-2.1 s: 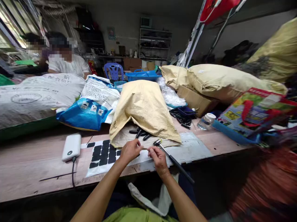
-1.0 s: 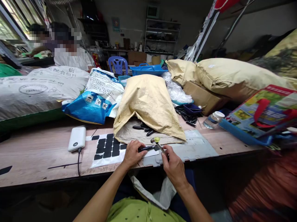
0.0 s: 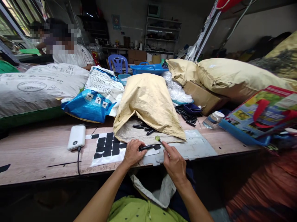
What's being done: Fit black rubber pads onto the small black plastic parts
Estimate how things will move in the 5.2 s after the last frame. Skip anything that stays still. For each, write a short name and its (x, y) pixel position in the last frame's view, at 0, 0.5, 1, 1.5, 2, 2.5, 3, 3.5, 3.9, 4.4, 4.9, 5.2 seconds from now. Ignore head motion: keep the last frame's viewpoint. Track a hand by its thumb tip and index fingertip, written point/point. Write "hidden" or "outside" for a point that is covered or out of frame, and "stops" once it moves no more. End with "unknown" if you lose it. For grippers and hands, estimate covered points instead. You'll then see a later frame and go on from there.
small mallet with black handle: (171, 155) (176, 150) stops
small black plastic part: (146, 147) (142, 143) (141, 143) (142, 148) (142, 150) (143, 150) (142, 149) (143, 149) (143, 149) (143, 151) (155, 175) hidden
left hand: (146, 150)/(145, 147) (145, 145)/(144, 143) (142, 145)/(143, 145) (142, 148)/(142, 146) (144, 150)/(141, 150) (143, 149)/(141, 149) (143, 150)/(142, 146) (143, 151)/(142, 147) (144, 152)/(142, 148) (146, 152)/(142, 152) (143, 150)/(145, 145) (138, 129)/(140, 126)
right hand: (167, 150)/(163, 141) (170, 146)/(167, 139) (143, 150)/(141, 147) (144, 152)/(144, 152) (144, 153)/(146, 156) (144, 152)/(146, 155) (144, 153)/(145, 149) (145, 152)/(145, 148) (145, 152)/(144, 150) (147, 152)/(147, 156) (157, 175)/(159, 177) (160, 181)/(161, 180)

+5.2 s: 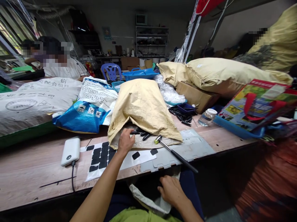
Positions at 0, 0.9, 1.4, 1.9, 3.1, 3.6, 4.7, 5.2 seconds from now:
small mallet with black handle: (174, 153) (173, 153) (167, 160) (155, 169) (169, 153) stops
small black plastic part: (134, 133) (134, 150) (138, 153) stops
left hand: (133, 135)/(134, 131) (137, 152)/(137, 140) (140, 156)/(140, 152) (140, 155)/(139, 153) (137, 152)/(139, 151) (138, 153)/(140, 152) (135, 150)/(138, 155) (135, 150)/(134, 159)
right hand: (160, 187)/(161, 186) (172, 153)/(173, 148) (166, 158)/(164, 157) (154, 168)/(148, 158) (167, 151)/(165, 146) (138, 154)/(138, 151) (139, 156)/(141, 153) (139, 155)/(141, 156)

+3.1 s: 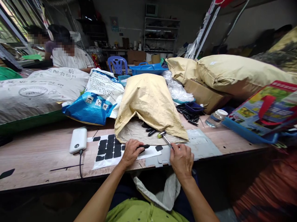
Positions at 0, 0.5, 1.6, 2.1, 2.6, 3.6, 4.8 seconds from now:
left hand: (143, 147)/(145, 146) (144, 148)/(146, 147) (141, 145)/(144, 150) (142, 145)/(140, 153) (144, 148)/(144, 151) (152, 186)/(150, 188) (145, 147)/(144, 144)
right hand: (173, 149)/(171, 143) (145, 149)/(144, 146) (145, 151)/(147, 148) (146, 150)/(147, 151) (156, 144)/(157, 146) (157, 143)/(159, 148) (166, 142)/(166, 140)

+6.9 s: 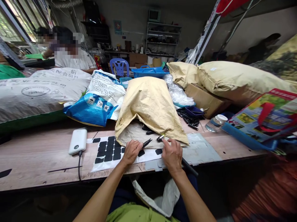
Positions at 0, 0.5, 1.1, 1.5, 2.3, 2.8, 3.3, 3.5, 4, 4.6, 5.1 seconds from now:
small black plastic part: (146, 144) (147, 145) (146, 145) (145, 146) (142, 146) (137, 143) (140, 147) (140, 148) stops
left hand: (143, 143)/(142, 151) (143, 145)/(142, 153) (144, 149)/(144, 153) (146, 151)/(144, 154) (143, 149)/(143, 149) (137, 141)/(137, 142) (138, 144)/(139, 144) (140, 144)/(141, 145) (143, 147)/(142, 150) stops
right hand: (165, 146)/(162, 140) (145, 143)/(146, 146) (142, 147)/(143, 144) (143, 148)/(143, 146) (141, 151)/(143, 156) (139, 153)/(140, 156) (140, 151)/(141, 155) (140, 152)/(142, 157) (141, 155)/(144, 162) (138, 156)/(141, 159) (140, 155)/(142, 160)

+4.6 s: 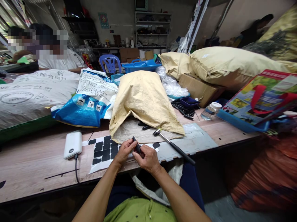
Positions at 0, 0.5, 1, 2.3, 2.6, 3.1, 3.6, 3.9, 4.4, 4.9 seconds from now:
small mallet with black handle: (173, 145) (173, 145) (173, 145) (173, 145) (175, 146) (172, 145) (170, 145) (164, 150) (160, 153) (171, 146)
small black plastic part: hidden hidden hidden (145, 128) (144, 136) (145, 140) (144, 139) (144, 140) (142, 140) (142, 137)
left hand: (138, 142)/(138, 146) (139, 142)/(139, 146) (139, 145)/(139, 147) (146, 129)/(145, 128) (143, 138)/(142, 135) (145, 143)/(144, 140) (144, 142)/(143, 139) (144, 142)/(144, 139) (145, 141)/(144, 140) (142, 140)/(141, 137)
right hand: (135, 152)/(138, 155) (137, 151)/(140, 155) (137, 151)/(139, 154) (159, 174)/(160, 178) (174, 144)/(173, 139) (168, 144)/(169, 139) (167, 143)/(167, 140) (160, 147)/(156, 137) (156, 149)/(151, 140) (168, 142)/(163, 135)

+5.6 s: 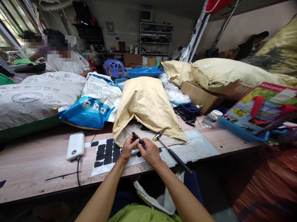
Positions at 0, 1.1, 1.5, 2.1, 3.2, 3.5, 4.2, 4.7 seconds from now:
small black plastic part: (138, 139) (140, 143) stops
left hand: (139, 139)/(139, 138) (142, 142)/(141, 144) (143, 143)/(141, 145) (140, 142)/(139, 142) (141, 141)/(137, 146) (142, 141)/(138, 147) (139, 141)/(138, 146) (139, 142)/(139, 144)
right hand: (139, 145)/(140, 143) (139, 147)/(143, 152) (139, 148)/(144, 154) (139, 147)/(145, 152) (139, 148)/(144, 152) (140, 148)/(144, 153) (140, 148)/(146, 152) (140, 149)/(145, 150)

